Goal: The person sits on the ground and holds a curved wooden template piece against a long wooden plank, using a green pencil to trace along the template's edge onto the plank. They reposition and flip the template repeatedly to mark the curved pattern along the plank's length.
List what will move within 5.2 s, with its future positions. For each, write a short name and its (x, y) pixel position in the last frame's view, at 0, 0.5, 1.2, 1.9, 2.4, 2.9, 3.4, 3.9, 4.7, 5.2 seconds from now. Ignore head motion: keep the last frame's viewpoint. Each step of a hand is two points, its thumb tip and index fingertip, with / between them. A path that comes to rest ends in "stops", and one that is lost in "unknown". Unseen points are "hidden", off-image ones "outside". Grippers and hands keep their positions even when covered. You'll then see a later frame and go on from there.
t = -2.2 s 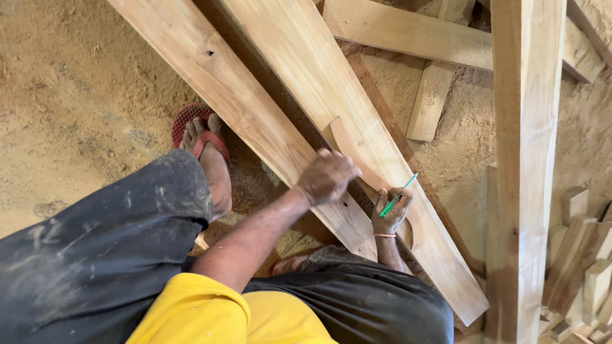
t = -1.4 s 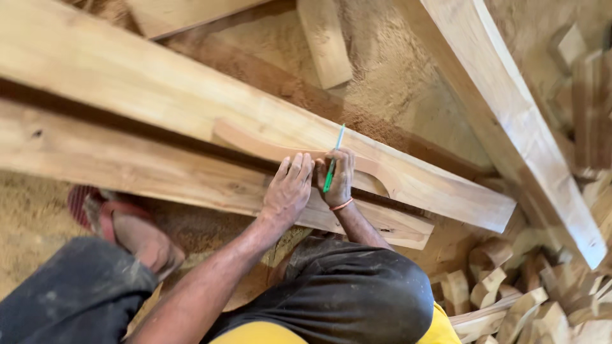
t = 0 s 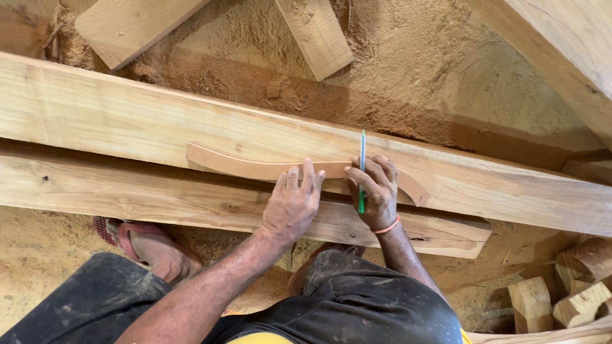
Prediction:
green pen: (362, 172) (364, 172) (364, 171) (363, 172) (361, 173) (362, 173) (358, 177) (355, 170) (365, 165) (345, 160)
left hand: (308, 189)/(319, 171) (310, 184)/(319, 168) (199, 148)/(194, 146) (190, 151)/(187, 148) (189, 152)/(186, 149) (189, 153)/(186, 149) (188, 152)/(184, 149) (184, 152)/(180, 148) (319, 208)/(328, 177) (322, 211)/(336, 179)
right hand: (345, 177)/(347, 169) (347, 176)/(350, 171) (347, 175)/(350, 174) (347, 175)/(350, 176) (348, 178)/(349, 178) (349, 178)/(348, 178) (340, 183)/(342, 176) (334, 175)/(344, 175) (343, 173)/(358, 162) (328, 159)/(325, 159)

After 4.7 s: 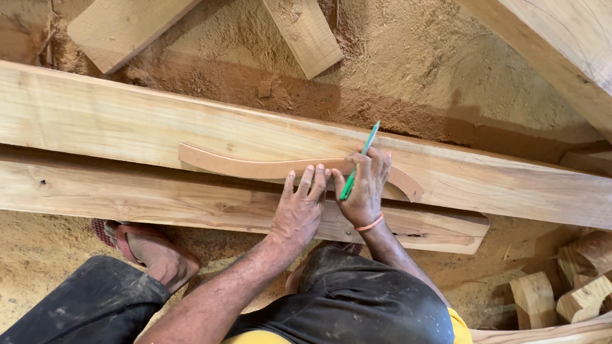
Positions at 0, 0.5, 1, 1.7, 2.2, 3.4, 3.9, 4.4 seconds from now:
curved wooden template: (301, 167) (302, 166) (297, 168) (283, 173) (284, 170) (286, 163) stops
green pen: (360, 161) (338, 156) (392, 163) (446, 207) (447, 226) (381, 219) (397, 213) (396, 227)
left hand: (315, 205)/(324, 174) (319, 208)/(332, 176) (309, 202)/(332, 172) (287, 204)/(318, 175) (282, 203)/(314, 172) (281, 194)/(316, 165) (290, 195)/(320, 167) (286, 194)/(320, 165)
right hand: (337, 170)/(352, 158) (321, 156)/(318, 155) (376, 159)/(375, 162) (436, 195)/(429, 196) (442, 212)/(432, 213) (373, 212)/(373, 205) (391, 206)/(391, 201) (393, 219)/(393, 212)

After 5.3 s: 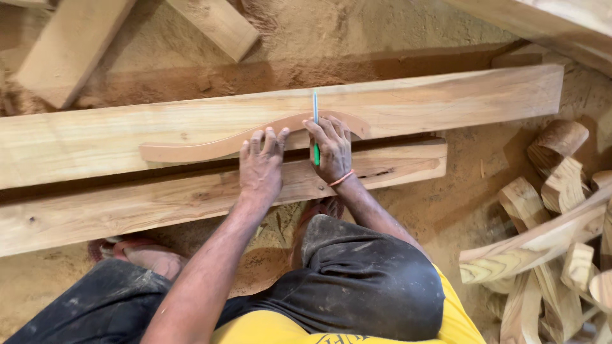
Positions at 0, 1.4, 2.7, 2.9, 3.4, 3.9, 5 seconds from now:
curved wooden template: (256, 135) (262, 123) (260, 124) (261, 126) (270, 151) (255, 104) (255, 107)
green pen: (316, 127) (321, 126) (360, 144) (363, 153) (372, 140) (363, 94) (375, 106)
left hand: (266, 166)/(284, 128) (252, 134)/(275, 120) (244, 136)/(272, 123) (240, 137)/(268, 119) (261, 159)/(269, 140) (247, 122)/(242, 95) (161, 129)/(141, 119)
right hand: (315, 135)/(310, 124) (318, 130)/(312, 115) (354, 137)/(350, 130) (358, 154)/(358, 142) (352, 145)/(363, 130) (346, 100)/(351, 91) (360, 112)/(362, 105)

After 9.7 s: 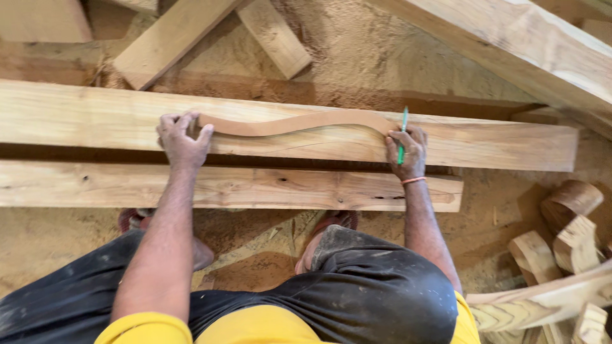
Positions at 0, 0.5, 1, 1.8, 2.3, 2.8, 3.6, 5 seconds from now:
curved wooden template: (296, 123) (289, 127) (290, 127) (291, 139) (307, 122) (313, 111) (292, 115) (302, 116)
green pen: (403, 136) (401, 138) (403, 137) (403, 146) (406, 133) (421, 118) (194, 72) (251, 94)
left hand: (212, 130)/(197, 118) (204, 134)/(189, 121) (204, 135)/(189, 123) (201, 149)/(194, 147) (258, 128)/(220, 122) (288, 117)/(240, 114) (275, 118)/(251, 106) (283, 123)/(241, 123)
right hand: (389, 140)/(391, 135) (390, 141)/(388, 137) (392, 145)/(392, 132) (396, 154)/(391, 142) (400, 143)/(395, 131) (410, 116)/(408, 106) (188, 91)/(199, 86) (245, 99)/(244, 100)

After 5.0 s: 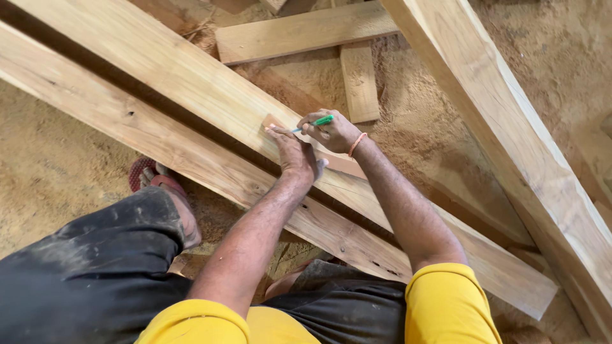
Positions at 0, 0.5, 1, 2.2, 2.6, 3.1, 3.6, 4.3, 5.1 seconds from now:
curved wooden template: (340, 164) (349, 168) (350, 159) (341, 165) (340, 166) (329, 167) (323, 171) (313, 166) (313, 166)
green pen: (311, 125) (387, 161) (276, 154) (365, 200) (398, 215) (395, 198) (383, 200) (377, 199) (372, 220)
left hand: (321, 161)/(284, 141) (326, 161)/(287, 135) (316, 152)/(293, 129) (325, 161)/(288, 132) (321, 165)/(283, 135) (315, 166)/(275, 149) (314, 154)/(296, 138) (365, 187)/(381, 192) (364, 191)/(382, 195)
right hand: (304, 127)/(301, 126) (374, 160)/(370, 163) (285, 145)/(282, 146) (361, 207)/(354, 190) (393, 216)/(391, 204) (384, 208)/(386, 197) (368, 209)/(375, 199) (366, 211)/(370, 201) (374, 217)/(372, 213)

